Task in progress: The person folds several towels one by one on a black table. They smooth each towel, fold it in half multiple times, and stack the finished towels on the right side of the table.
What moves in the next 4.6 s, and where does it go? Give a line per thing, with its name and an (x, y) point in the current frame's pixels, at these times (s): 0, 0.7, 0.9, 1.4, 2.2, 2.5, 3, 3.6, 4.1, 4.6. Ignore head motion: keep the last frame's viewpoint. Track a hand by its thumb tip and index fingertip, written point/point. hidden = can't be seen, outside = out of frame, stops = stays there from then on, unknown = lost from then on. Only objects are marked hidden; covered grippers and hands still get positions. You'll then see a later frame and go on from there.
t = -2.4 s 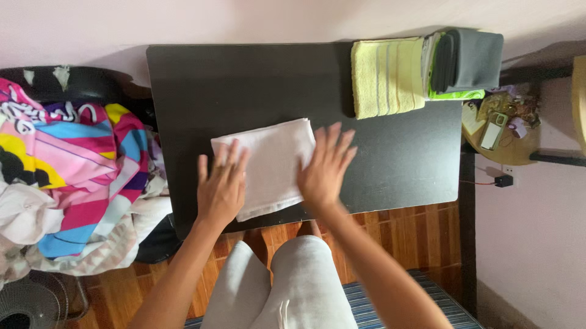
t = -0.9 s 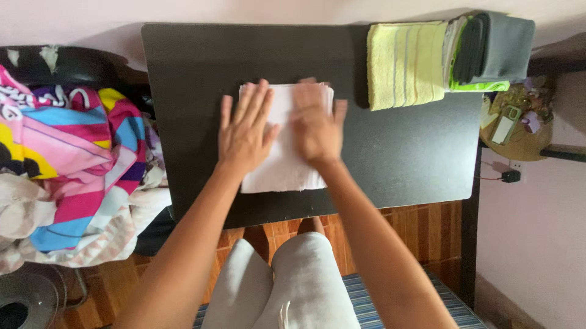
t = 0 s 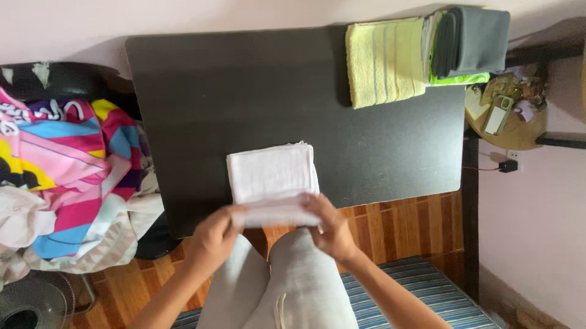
small white towel: (273, 186) (272, 164) (272, 163) (277, 162) (273, 165) (273, 177) (284, 184) (288, 170) (284, 168) (288, 151)
left hand: (238, 224)/(241, 213) (239, 158)/(233, 167) (247, 166)/(236, 161) (269, 170)/(259, 140) (260, 194)/(245, 158) (259, 216)/(243, 201) (263, 214)/(270, 190) (274, 169)/(264, 173) (272, 168)/(265, 164) (273, 153)/(269, 148)
right hand: (309, 222)/(301, 203) (308, 155)/(315, 159) (299, 163)/(308, 152) (285, 165)/(291, 138) (296, 164)/(304, 137) (266, 223)/(257, 193) (286, 216)/(279, 197) (301, 170)/(302, 174) (294, 165)/(312, 170) (278, 162)/(289, 140)

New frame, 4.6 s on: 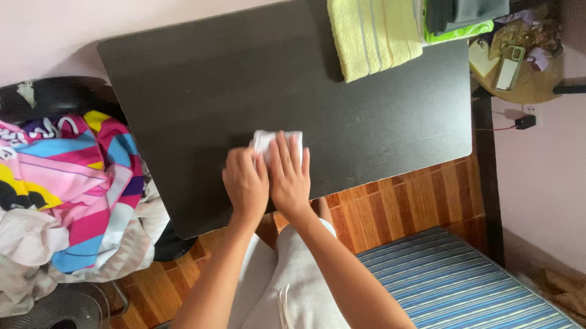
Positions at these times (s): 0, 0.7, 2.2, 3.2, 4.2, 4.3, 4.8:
small white towel: (276, 152) (275, 103) (269, 103) (273, 109) (301, 124) (335, 112) outside
left hand: (260, 157)/(254, 153) (269, 97)/(270, 71) (271, 104)/(254, 63) (252, 107)/(242, 76) (303, 128)/(283, 104) (347, 116)/(330, 86) outside
right hand: (268, 164)/(275, 140) (270, 99)/(286, 79) (233, 90)/(240, 53) (256, 98)/(259, 62) (322, 127)/(315, 114) (360, 105)/(355, 99) outside

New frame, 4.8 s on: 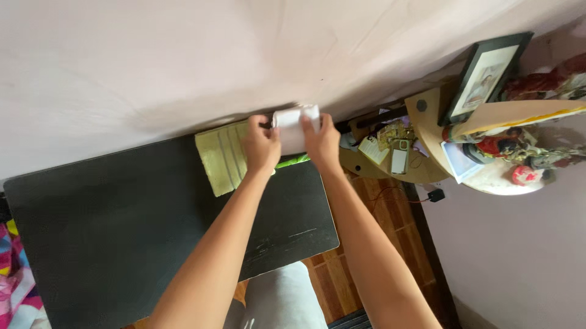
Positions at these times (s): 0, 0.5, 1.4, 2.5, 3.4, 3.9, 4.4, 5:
small white towel: (296, 128) (290, 127) (335, 130) (318, 138) stops
left hand: (278, 127)/(267, 119) (275, 127)/(259, 118) outside outside outside unknown
right hand: (304, 115)/(314, 118) (300, 113)/(320, 104) (270, 173)/(277, 141) outside/(167, 311) outside unknown

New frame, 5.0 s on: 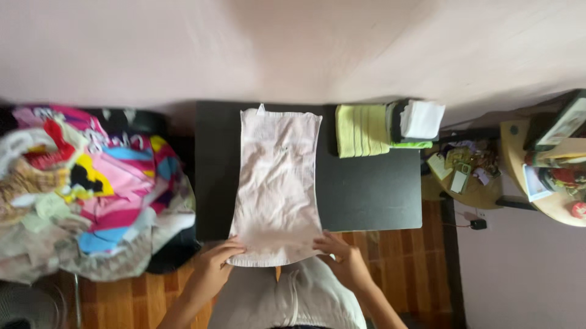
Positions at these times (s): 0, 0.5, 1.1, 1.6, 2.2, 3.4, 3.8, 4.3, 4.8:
pale pink embroidered towel: (277, 187) (272, 170) (276, 160) (274, 162) (294, 182) outside hidden outside (398, 5)
left hand: (232, 263)/(241, 249) (237, 177)/(235, 178) (249, 147)/(237, 142) (254, 199)/(246, 198) (231, 163)/(221, 144) unknown
right hand: (318, 256)/(314, 246) (314, 177)/(313, 180) (299, 139)/(309, 133) (299, 189)/(310, 187) (336, 153)/(339, 142) unknown

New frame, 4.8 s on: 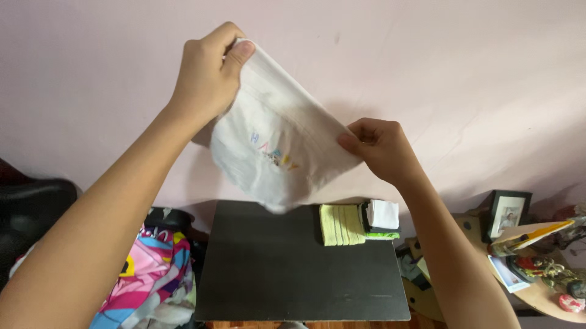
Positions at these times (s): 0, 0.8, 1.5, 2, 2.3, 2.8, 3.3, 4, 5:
pale pink embroidered towel: (277, 137) (266, 255) (264, 260) (266, 262) (267, 260) (268, 260) (267, 259) (269, 235) (267, 253)
left hand: (251, 46)/(245, 59) (232, 290)/(241, 279) (265, 250)/(260, 234) (251, 255)/(245, 239) (243, 245)/(236, 236) (245, 238)/(241, 234) (243, 237)/(240, 233) (237, 259)/(239, 257) (263, 248)/(260, 232)
right hand: (341, 136)/(343, 138) (304, 274)/(297, 269) (267, 247)/(271, 232) (287, 246)/(289, 233) (292, 240)/(303, 230) (292, 235)/(294, 231) (292, 232)/(294, 231) (305, 256)/(299, 255) (283, 241)/(287, 229)

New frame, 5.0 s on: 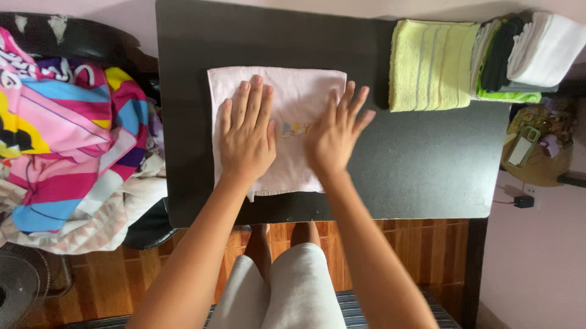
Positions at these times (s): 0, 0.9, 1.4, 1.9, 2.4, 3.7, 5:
pale pink embroidered towel: (279, 130) (272, 126) (275, 136) (270, 100) (275, 143) (275, 144) (279, 142)
left hand: (273, 121)/(267, 85) (259, 135)/(246, 102) (200, 117)/(169, 89) (205, 61)/(186, 41) (210, 198)/(216, 191) (214, 131)/(210, 147) (239, 152)/(234, 117)
right hand: (316, 110)/(327, 82) (288, 140)/(294, 107) (342, 114)/(352, 96) (346, 66)/(356, 56) (329, 191)/(324, 189) (330, 128)/(341, 142) (324, 146)/(336, 117)

